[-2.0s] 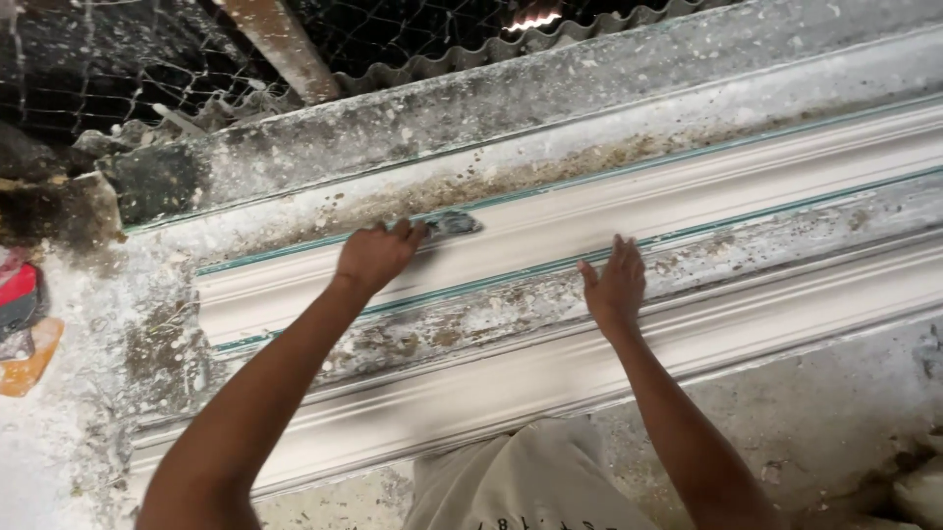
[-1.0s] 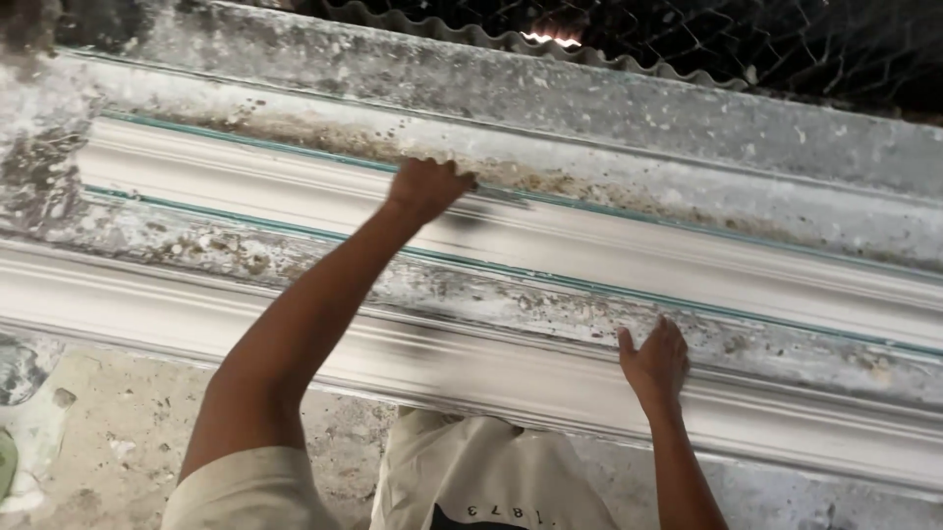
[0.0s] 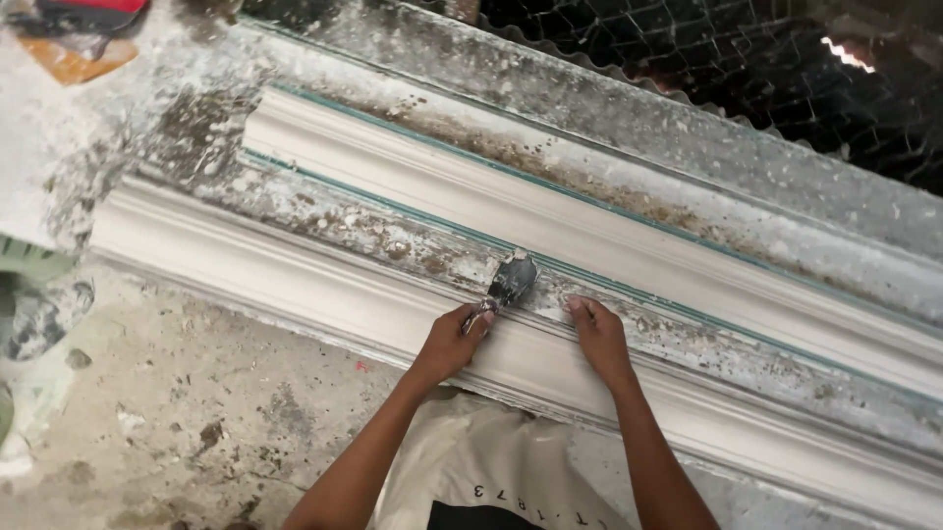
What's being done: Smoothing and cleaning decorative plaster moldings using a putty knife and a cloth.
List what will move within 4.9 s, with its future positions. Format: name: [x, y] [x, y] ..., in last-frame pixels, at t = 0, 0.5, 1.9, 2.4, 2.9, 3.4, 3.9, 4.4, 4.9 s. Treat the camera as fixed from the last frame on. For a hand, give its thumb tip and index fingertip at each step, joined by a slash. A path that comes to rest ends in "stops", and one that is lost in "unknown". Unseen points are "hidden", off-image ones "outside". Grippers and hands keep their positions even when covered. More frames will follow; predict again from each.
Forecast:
putty knife with purple and yellow handle: [500, 294] [438, 305] [54, 169] stops
flat gray profile scraper: hidden hidden [81, 47] [74, 49] [164, 109] [254, 186] [246, 167] stops
left hand: [491, 316]/[489, 322] [434, 325]/[434, 326] [163, 67]/[158, 60] [144, 62]/[137, 44] [132, 33]/[157, 47] [178, 166]/[216, 160] [228, 201]/[230, 194] [253, 215]/[237, 189] [263, 220]/[245, 185]
right hand: [574, 304]/[571, 302] [533, 306]/[539, 295] [263, 187]/[269, 172] [255, 184]/[258, 170] [228, 106]/[233, 69] [292, 189]/[300, 181] [262, 147]/[254, 130] [248, 169]/[238, 122] [251, 173]/[237, 114]

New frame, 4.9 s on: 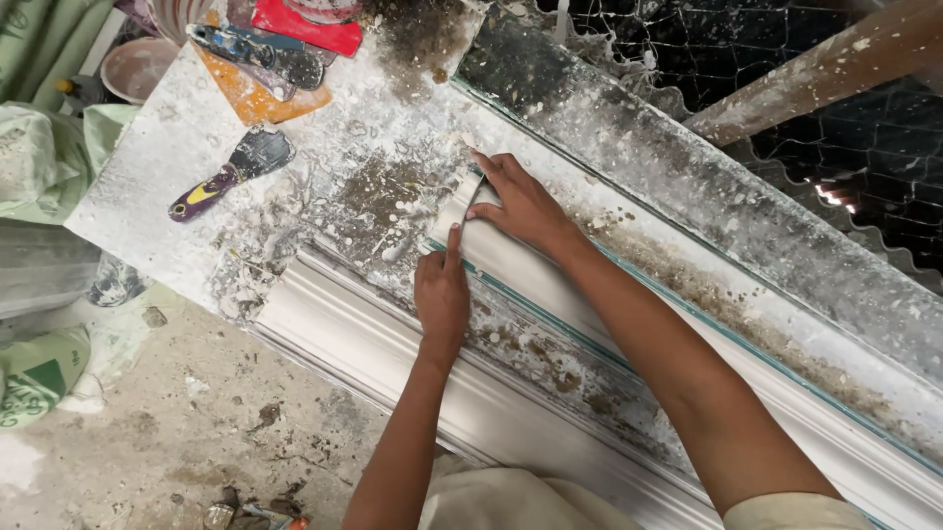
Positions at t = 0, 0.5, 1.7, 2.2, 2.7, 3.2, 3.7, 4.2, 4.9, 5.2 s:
flat gray profile scraper: [470, 205] [512, 230] [744, 349] [812, 392] [753, 393] [727, 406] [641, 367] [551, 289] [545, 263] [540, 260]
left hand: [455, 262]/[454, 224] [497, 283]/[494, 247] [694, 398]/[717, 363] [756, 430]/[778, 398] [748, 449]/[726, 415] [732, 469]/[711, 434] [657, 426]/[646, 399] [539, 342]/[529, 315] [529, 310]/[521, 286] [526, 307]/[519, 284]
right hand: [467, 215]/[472, 148] [509, 238]/[517, 172] [730, 353]/[748, 293] [792, 388]/[824, 325] [738, 392]/[783, 335] [714, 397]/[732, 364] [650, 331]/[647, 322] [605, 265]/[610, 254] [585, 263]/[591, 257] [597, 270]/[604, 264]

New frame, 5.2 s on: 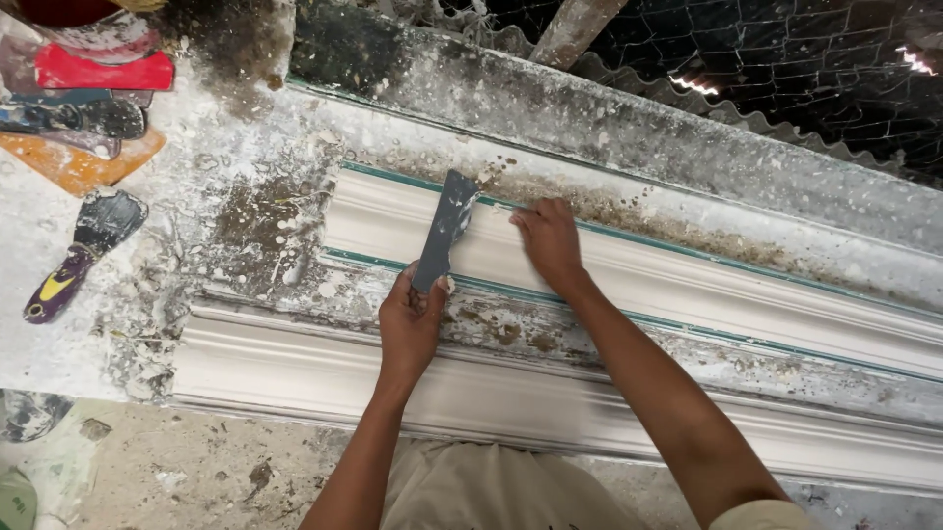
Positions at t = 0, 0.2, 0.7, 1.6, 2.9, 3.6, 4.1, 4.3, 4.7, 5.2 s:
flat gray profile scraper: [443, 231] [451, 228] [453, 230] [449, 232] [491, 265] [494, 264] [621, 278] [643, 288] [620, 320] [328, 320]
left hand: [444, 281]/[434, 261] [447, 280]/[438, 261] [450, 282]/[440, 262] [450, 283]/[442, 268] [484, 298]/[475, 287] [481, 299]/[466, 275] [584, 318]/[587, 285] [607, 323]/[597, 290] [593, 355]/[574, 323] [371, 337]/[347, 313]
right hand: [511, 222]/[517, 214] [496, 216]/[503, 206] [495, 231]/[508, 206] [492, 235]/[520, 206] [487, 265]/[479, 205] [486, 262]/[476, 199] [600, 274]/[606, 208] [614, 272]/[649, 197] [591, 264]/[608, 228] [466, 242]/[479, 254]

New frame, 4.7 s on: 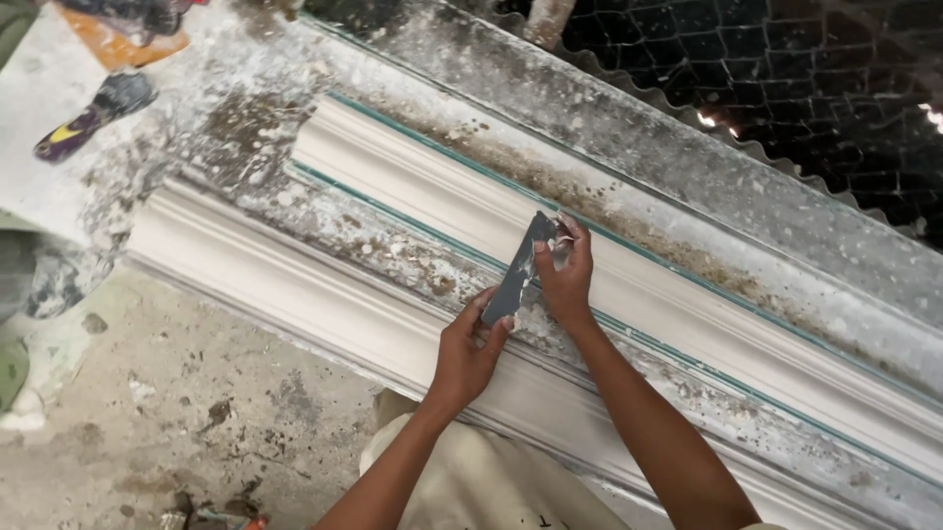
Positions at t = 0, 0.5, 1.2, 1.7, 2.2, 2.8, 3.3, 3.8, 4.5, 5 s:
putty knife with purple and yellow handle: [94, 115] [94, 115] [94, 115] [94, 115] [94, 115] [94, 115] [94, 115] [94, 115] [94, 115] [100, 66]
flat gray profile scraper: [519, 268] [252, 207] outside outside [100, 64] outside stops
left hand: [508, 320]/[499, 287] [307, 258]/[297, 237] outside [83, 99]/[84, 87] [146, 108]/[144, 121] outside outside outside outside [114, 75]/[109, 52]
right hand: [537, 245]/[560, 213] [424, 200]/[439, 220] [71, 77]/[90, 71] [222, 158]/[242, 131] outside outside outside outside unknown

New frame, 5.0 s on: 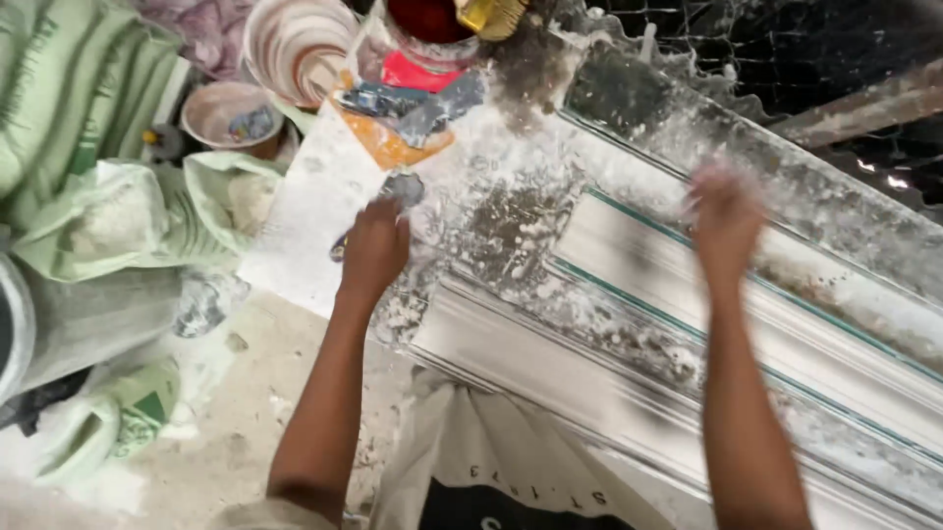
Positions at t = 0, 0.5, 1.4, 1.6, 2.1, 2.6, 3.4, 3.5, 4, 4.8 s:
putty knife with purple and yellow handle: [383, 208] [364, 247] [854, 345] [876, 360] [896, 369] outside outside outside outside outside
left hand: [406, 222]/[400, 200] [367, 265]/[351, 245] [781, 324]/[791, 311] [796, 334]/[818, 327] [809, 337]/[841, 335] [891, 377]/[913, 375] outside outside outside outside
right hand: [729, 179]/[722, 197] [586, 368]/[588, 349] [872, 493]/[890, 479] [873, 477]/[907, 471] [876, 469]/[912, 469] [882, 475]/[916, 472] outside outside outside outside

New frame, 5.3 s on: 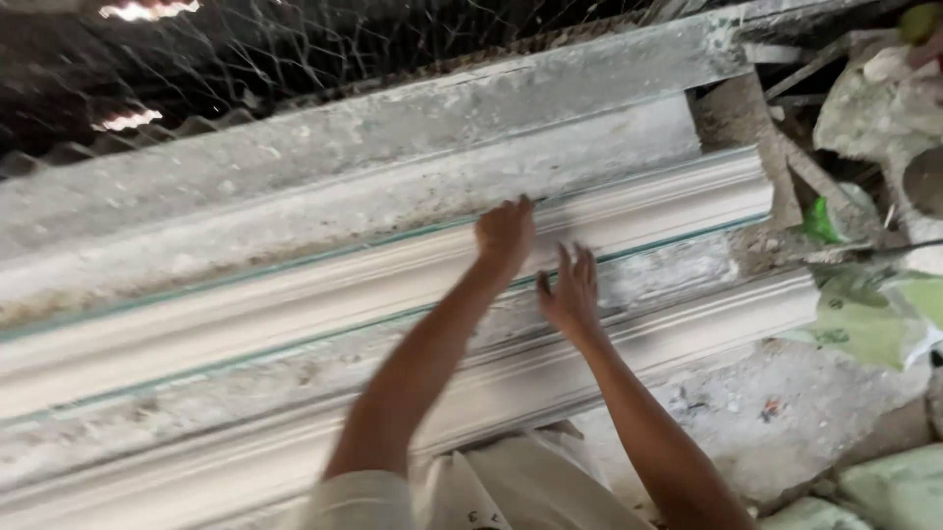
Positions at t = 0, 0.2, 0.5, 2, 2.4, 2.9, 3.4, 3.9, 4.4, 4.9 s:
putty knife with purple and yellow handle: [529, 206] [411, 247] [409, 246] [505, 209] [703, 172] [575, 191] [679, 165] [752, 166] [760, 170] [692, 144]
left hand: [517, 221]/[516, 204] [394, 256]/[417, 232] [391, 257]/[417, 238] [497, 218]/[515, 198] [676, 187]/[676, 182] [574, 199]/[569, 187] [674, 175]/[656, 172] [731, 179]/[739, 155] [739, 180]/[741, 166] [697, 138]/[673, 153]
right hand: [544, 273]/[565, 239] [633, 246]/[660, 217] [660, 234]/[685, 207] [673, 237]/[701, 208] [674, 243]/[697, 215] [675, 243]/[700, 215] [672, 246]/[698, 218] [691, 249]/[707, 225] [693, 251]/[709, 228] [684, 257]/[710, 223]

